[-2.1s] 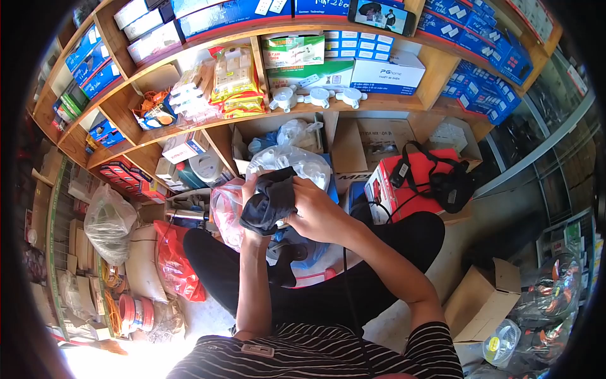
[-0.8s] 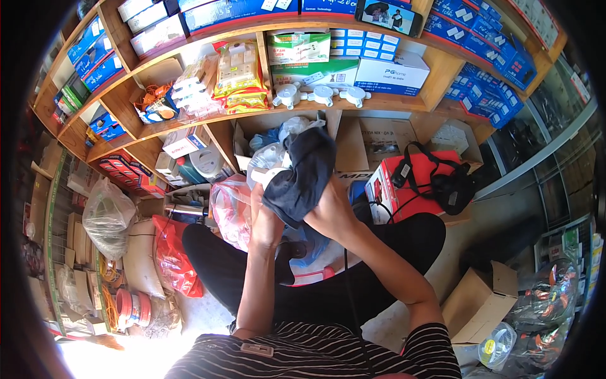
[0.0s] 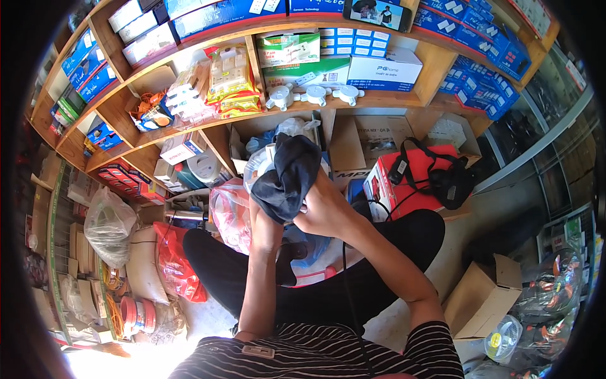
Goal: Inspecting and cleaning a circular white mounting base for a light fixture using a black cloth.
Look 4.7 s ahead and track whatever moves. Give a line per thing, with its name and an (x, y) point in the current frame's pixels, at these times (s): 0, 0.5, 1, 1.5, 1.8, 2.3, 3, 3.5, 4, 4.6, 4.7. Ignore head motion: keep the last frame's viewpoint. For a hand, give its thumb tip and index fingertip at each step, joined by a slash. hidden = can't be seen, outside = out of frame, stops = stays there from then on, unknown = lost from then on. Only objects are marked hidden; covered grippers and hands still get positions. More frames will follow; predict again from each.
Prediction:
black cloth: (288, 178) (277, 180) (279, 178) (285, 174) (293, 175) (310, 169) (275, 222) (314, 168) (300, 175) (278, 160) (279, 159)
white round plastic junction box: (303, 207) hidden hidden hidden (300, 216) (315, 203) (290, 207) (272, 210) (271, 196) (265, 185) (264, 183)
left hand: (272, 190)/(273, 171) (274, 197)/(259, 174) (286, 192)/(277, 177) (278, 187)/(288, 176) (270, 189)/(294, 178) (303, 191)/(313, 189) (290, 212)/(281, 191) (255, 202)/(271, 191) (257, 181)/(275, 182) (266, 188)/(281, 160) (272, 192)/(281, 162)
right hand: (286, 202)/(287, 167) (283, 219)/(273, 183) (281, 215)/(272, 175) (285, 202)/(284, 171) (293, 193)/(293, 170) (315, 164)/(322, 168) (289, 201)/(286, 194) (335, 149)/(329, 146) (293, 200)/(306, 182) (288, 195)/(291, 146) (294, 194)/(285, 156)

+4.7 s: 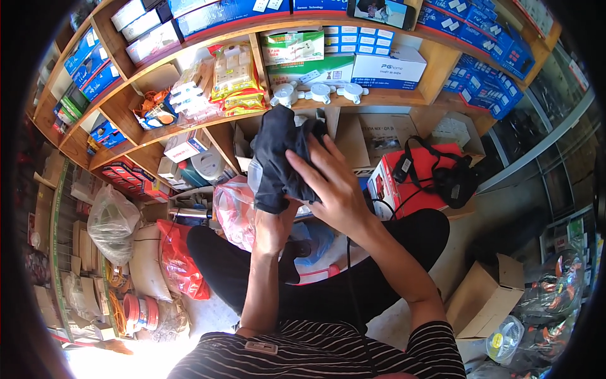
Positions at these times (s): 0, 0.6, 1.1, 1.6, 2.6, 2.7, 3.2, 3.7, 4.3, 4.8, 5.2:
black cloth: (283, 156) (296, 166) (304, 158) (308, 158) (293, 176) (296, 169) (347, 166) (384, 152) (420, 143) (424, 157) (410, 155)
white round plastic junction box: (269, 180) (262, 167) (278, 166) (282, 167) (295, 209) (298, 202) (317, 166) (299, 161) (323, 81) (319, 87) (319, 87)
left hand: (277, 189)/(286, 160) (254, 189)/(232, 154) (264, 185)/(277, 159) (275, 182)/(266, 150) (294, 189)/(297, 175) (292, 183)/(298, 172) (292, 161)/(315, 148) (290, 147)/(301, 149) (331, 87)/(324, 84) (276, 175)/(275, 177) (301, 196)/(298, 180)
right hand: (298, 192)/(290, 153) (288, 203)/(307, 139) (288, 203)/(312, 130) (302, 195)/(312, 144) (298, 202)/(296, 168) (299, 201)/(302, 162) (348, 175)/(350, 159) (377, 159)/(380, 151) (420, 146)/(420, 141) (460, 150)/(439, 135) (444, 145)/(426, 134)

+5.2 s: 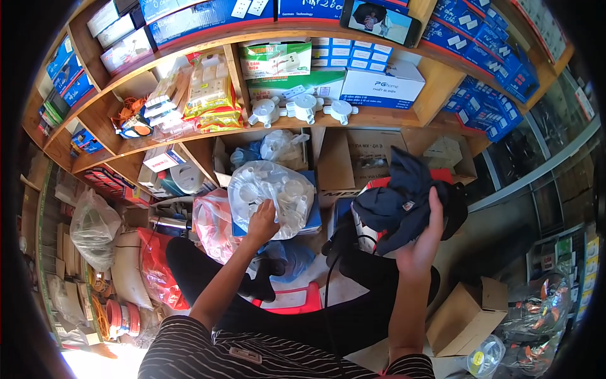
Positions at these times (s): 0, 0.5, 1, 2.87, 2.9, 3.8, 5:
black cloth: (398, 201) (383, 206) (328, 198) (316, 226) (316, 226) (311, 230) (302, 241)
white round plastic junction box: hidden (258, 201) (279, 183) (297, 232) (296, 233) (293, 239) (281, 242)
left hand: (279, 220)/(277, 203) (267, 207)/(258, 198) (274, 176)/(277, 156) (313, 242)/(311, 204) (314, 246)/(313, 210) (289, 207)/(296, 230) (274, 201)/(280, 226)
right hand: (438, 194)/(419, 177) (416, 197)/(402, 184) (325, 221)/(338, 190) (333, 211)/(339, 199) (331, 213)/(337, 201) (305, 226)/(318, 214) (318, 223)/(317, 236)

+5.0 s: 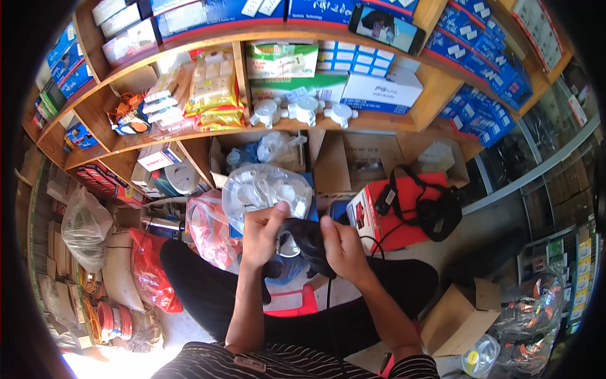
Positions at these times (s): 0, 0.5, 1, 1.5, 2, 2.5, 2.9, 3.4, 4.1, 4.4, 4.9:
black cloth: (310, 242) (297, 217) (299, 233) (315, 242) (333, 242) (322, 238) (334, 226) (338, 209) (276, 214) (296, 211) (279, 236)
white round plastic junction box: (288, 243) (279, 232) (277, 241) (296, 226) (303, 236) (294, 236) (309, 231) (298, 222) (282, 216) (274, 213) (262, 208)
left hand: (282, 201)/(286, 227) (274, 195)/(275, 226) (283, 208)/(274, 232) (302, 214)/(299, 233) (322, 236)/(309, 224) (310, 255)/(311, 222) (313, 261)/(306, 203) (264, 200)/(311, 204) (280, 215)/(288, 203) (297, 216)/(305, 201) (235, 197)/(260, 189)
right hand: (326, 223)/(324, 236) (308, 247)/(306, 222) (294, 255)/(307, 232) (312, 242)/(334, 242) (327, 223)/(328, 234) (324, 240)/(335, 234) (319, 248)/(331, 211) (332, 221)/(337, 201) (283, 251)/(288, 215) (297, 239)/(306, 198) (294, 243)/(295, 217)

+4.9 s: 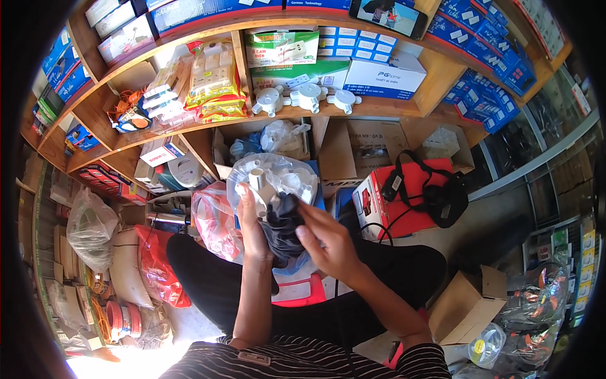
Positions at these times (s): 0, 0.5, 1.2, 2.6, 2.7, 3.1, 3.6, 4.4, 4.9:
black cloth: (283, 226) (330, 211) (297, 222) (344, 235) (347, 241) (336, 233) (278, 233) (297, 245) (286, 243)
white round plastic junction box: (265, 197) (290, 212) (270, 203) (306, 239) (300, 224) (285, 207) (272, 192) (278, 213) (268, 219)
left hand: (237, 188)/(263, 179) (265, 191)/(302, 189) (249, 186)/(272, 181) (290, 210)/(312, 211) (268, 198)/(299, 199) (264, 189)/(284, 183) (252, 205)/(275, 196) (249, 205)/(271, 199) (247, 202)/(269, 198)
right hand: (299, 232)/(299, 205) (329, 216)/(322, 204) (311, 228)/(308, 219) (316, 231)/(302, 214) (307, 232)/(303, 216) (323, 237)/(321, 209) (291, 234)/(301, 219) (299, 233)/(296, 222) (308, 218)/(299, 214)

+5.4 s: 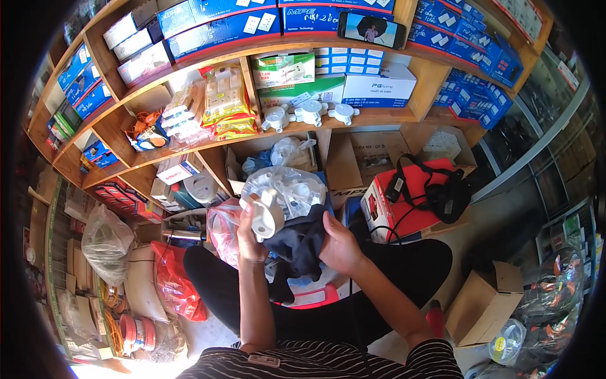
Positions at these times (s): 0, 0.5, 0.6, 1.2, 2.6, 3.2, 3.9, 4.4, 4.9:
black cloth: (299, 243) (289, 252) (289, 255) (344, 235) (262, 232) (286, 227) (306, 210) (317, 220) (310, 213)
white round plastic junction box: (265, 217) (375, 249) (376, 273) (275, 222) (212, 202) (238, 207) (264, 186) (261, 198) (255, 206)
left hand: (249, 206)/(264, 198) (372, 231)/(374, 237) (380, 263)/(379, 263) (260, 209)/(276, 206) (233, 205)/(234, 196) (240, 205)/(251, 196) (241, 211)/(249, 174) (250, 241)/(239, 173) (240, 199)/(249, 187)
right hand: (325, 213)/(306, 210) (322, 243)/(310, 242) (344, 259)/(332, 255) (346, 219)/(335, 203) (247, 240)/(235, 212) (272, 230)/(263, 201) (276, 218)/(277, 179) (300, 228)/(293, 199) (285, 226)/(284, 196)

